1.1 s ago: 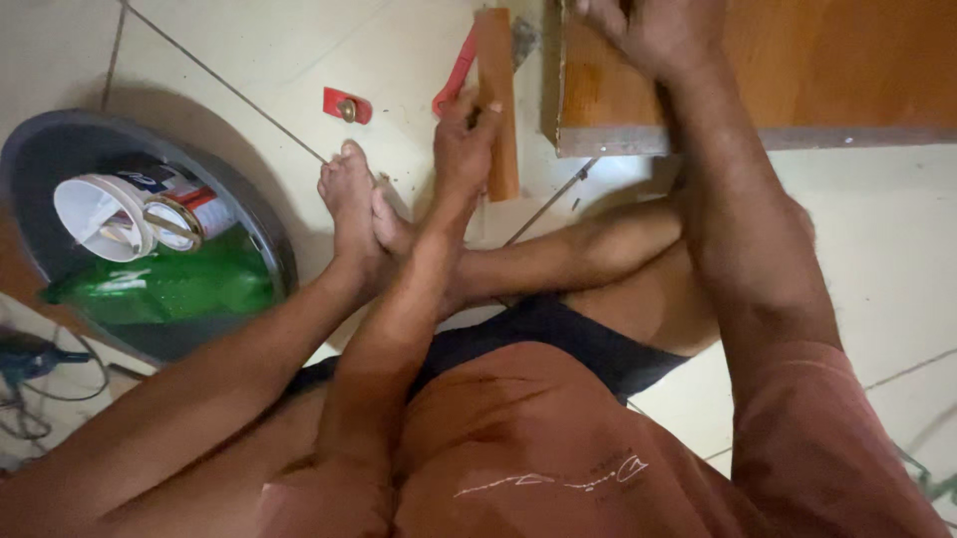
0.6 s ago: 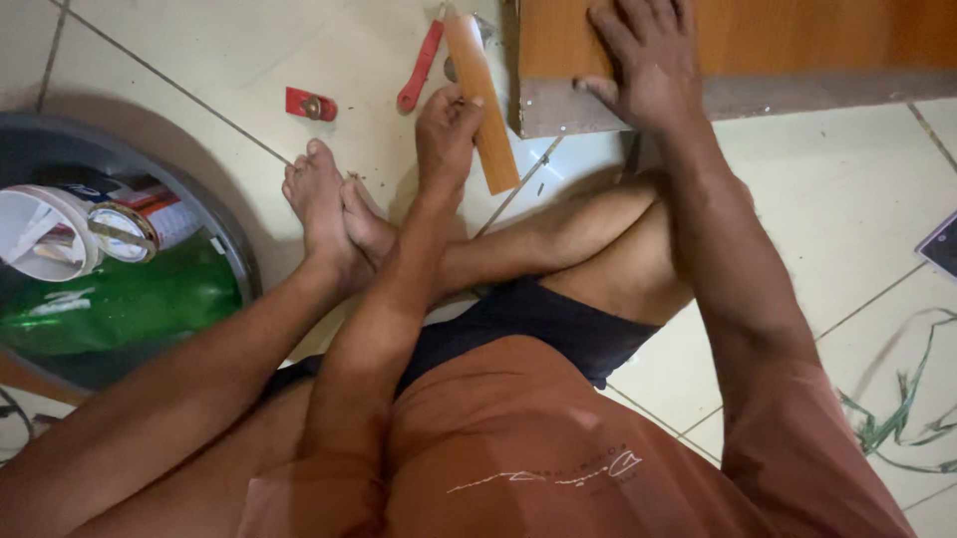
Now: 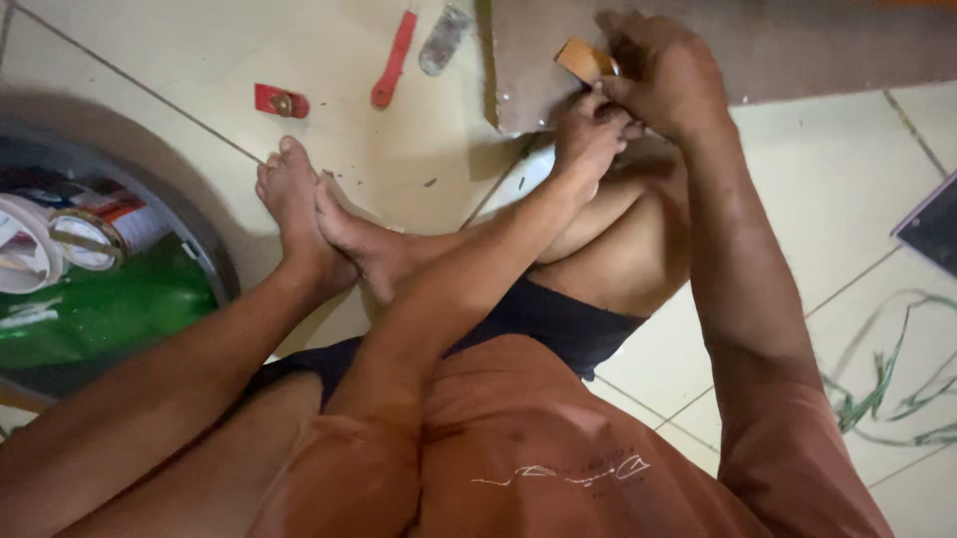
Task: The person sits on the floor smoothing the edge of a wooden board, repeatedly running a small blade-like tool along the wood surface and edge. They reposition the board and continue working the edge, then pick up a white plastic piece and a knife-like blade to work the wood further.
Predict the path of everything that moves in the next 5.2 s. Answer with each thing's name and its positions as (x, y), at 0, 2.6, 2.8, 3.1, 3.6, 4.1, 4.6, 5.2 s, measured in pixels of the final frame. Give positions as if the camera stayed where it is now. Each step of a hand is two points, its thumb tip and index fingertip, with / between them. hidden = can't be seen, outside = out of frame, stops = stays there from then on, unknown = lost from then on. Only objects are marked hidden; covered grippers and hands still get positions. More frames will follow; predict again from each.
orange wood-grain laminate strip: (601, 75) hidden (674, 64) (662, 72) (607, 75) (617, 56) hidden hidden
white cutter with thick wrapped handle: hidden (6, 198) outside outside (416, 114) (442, 118) (385, 109) (385, 109)
slim white cutter: hidden (44, 199) outside outside (423, 110) (426, 93) (394, 95) (394, 95)
left hand: (629, 103)/(632, 96) (119, 163)/(83, 154) (359, 146)/(334, 131) (357, 163)/(337, 144) (403, 136)/(410, 106) (399, 114)/(402, 107) (346, 124)/(325, 95) (288, 199)/(263, 180)
right hand: (606, 80)/(610, 18) (607, 18)/outside (604, 44)/(594, 17) (585, 73)/(573, 48) (541, 92)/(535, 64) (553, 66)/(540, 40) unknown

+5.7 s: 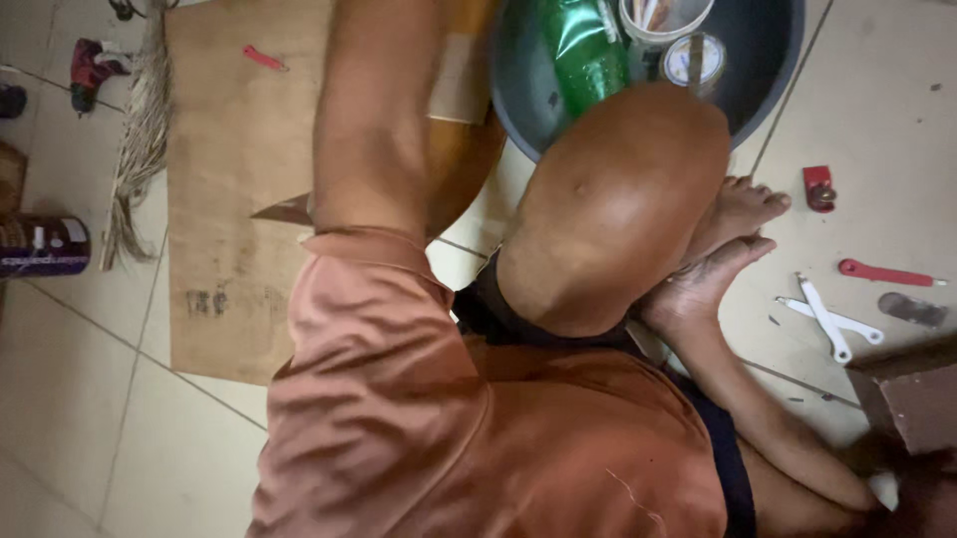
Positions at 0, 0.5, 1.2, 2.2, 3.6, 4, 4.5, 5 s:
square plywood piece with a hole: (458, 81) (445, 91) hidden (865, 508) (862, 510) (877, 514) (892, 524) (889, 514)
left hand: (551, 127)/(528, 103) (452, 113)/(422, 104) (745, 276)/(759, 227) (844, 457)/(849, 434) (803, 466)/(873, 447) (809, 470)/(887, 448) (825, 475)/(902, 459) (826, 462)/(900, 446)
right hand: (775, 245)/(762, 191) (773, 230)/(759, 178) outside outside outside outside outside outside

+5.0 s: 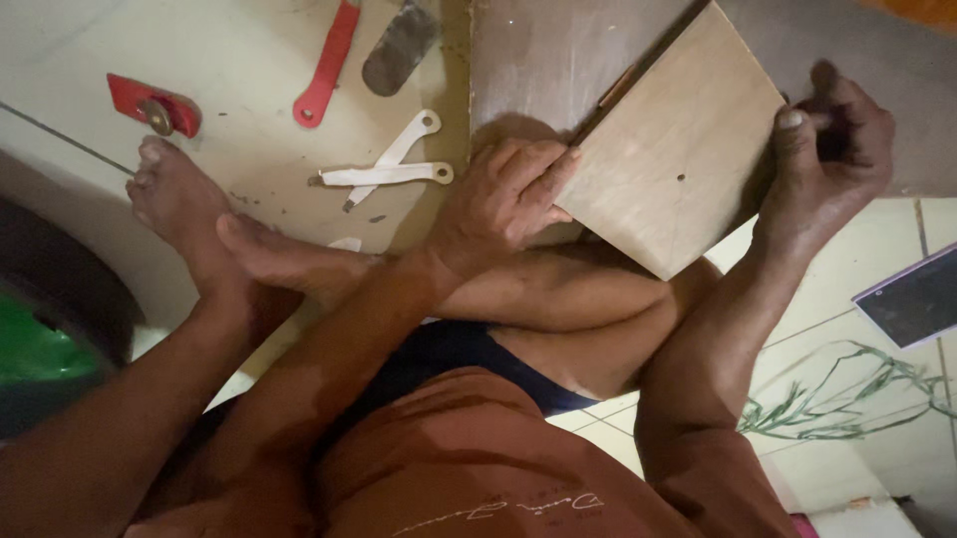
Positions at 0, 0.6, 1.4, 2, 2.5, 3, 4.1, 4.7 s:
square plywood piece with a hole: (679, 146) (678, 145) (679, 140) (682, 135) stops
left hand: (563, 222)/(574, 151) (566, 219)/(576, 150) (567, 219)/(576, 147) (570, 204)/(577, 143) (574, 191)/(581, 142) (576, 194)/(584, 142) stops
right hand: (787, 108)/(829, 86) (782, 106)/(823, 90) (788, 111)/(832, 85) (756, 95)/(785, 51) (713, 97)/(784, 36) (701, 104)/(785, 37) (700, 102)/(779, 43) (715, 70)/(776, 35)

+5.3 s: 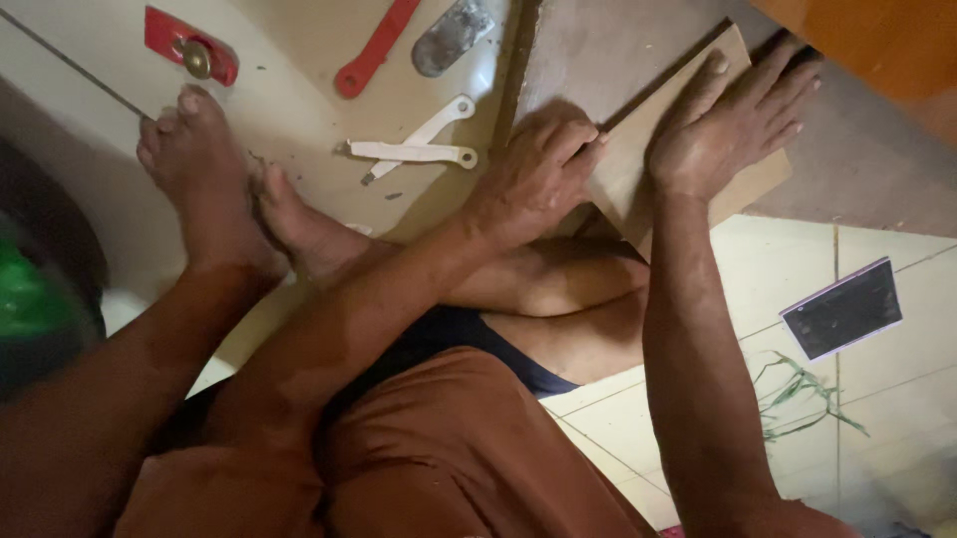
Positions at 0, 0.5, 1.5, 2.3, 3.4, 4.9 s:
square plywood piece with a hole: (685, 149) (688, 154) (675, 132) (677, 147) (680, 147) (664, 149)
red-handled cutter: (378, 42) (378, 42) (384, 21) (602, 109) (635, 102) hidden
left hand: (587, 190)/(602, 145) (584, 183)/(603, 146) (385, 50)/(361, 1) (577, 128)/(579, 87) (593, 126)/(606, 75) (392, 14)/(371, 24)
right hand: (719, 62)/(796, 39) (715, 77)/(792, 52) (700, 58)/(779, 35) (698, 71)/(778, 53) (694, 62)/(770, 48) (689, 70)/(727, 57)

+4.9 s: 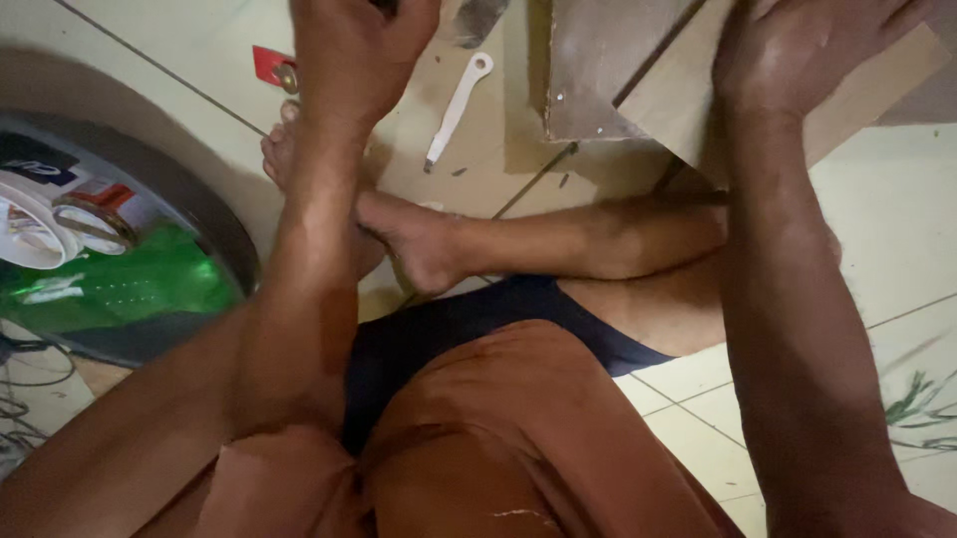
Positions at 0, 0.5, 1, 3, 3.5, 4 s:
white cutter with thick wrapped handle: hidden (547, 14) (595, 77) (649, 50) (307, 47) (307, 47)
slim white cutter: (458, 109) (458, 109) (458, 109) (458, 109) (455, 88) (457, 80)
left hand: outside/(416, 14) (513, 13)/(498, 0) (576, 102)/(596, 57) (589, 109)/(615, 58) (470, 84)/(445, 45) (467, 49)/(450, 42)

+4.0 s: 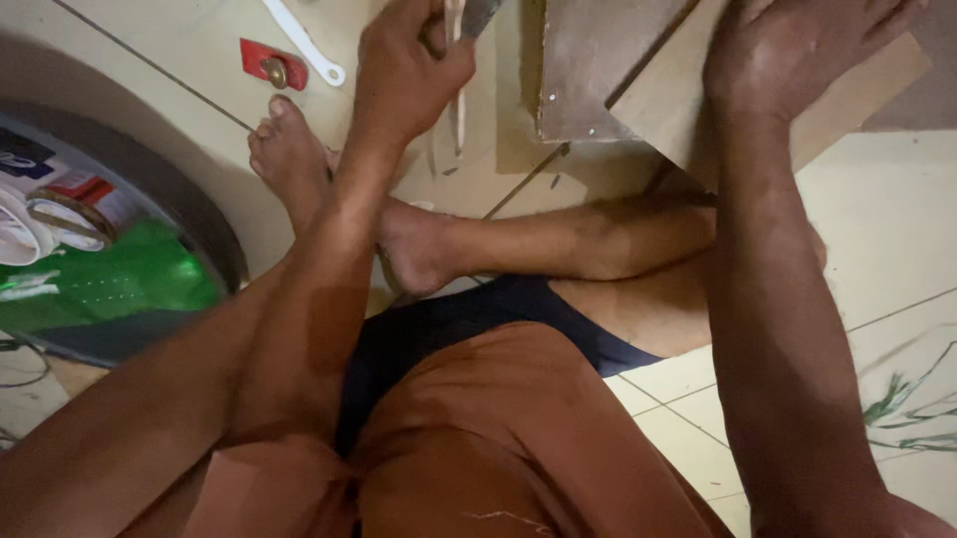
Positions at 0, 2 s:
square plywood piece with a hole: (763, 72) (778, 54)
slim white cutter: (455, 72) outside
left hand: (462, 44)/(445, 37) (651, 52)/outside

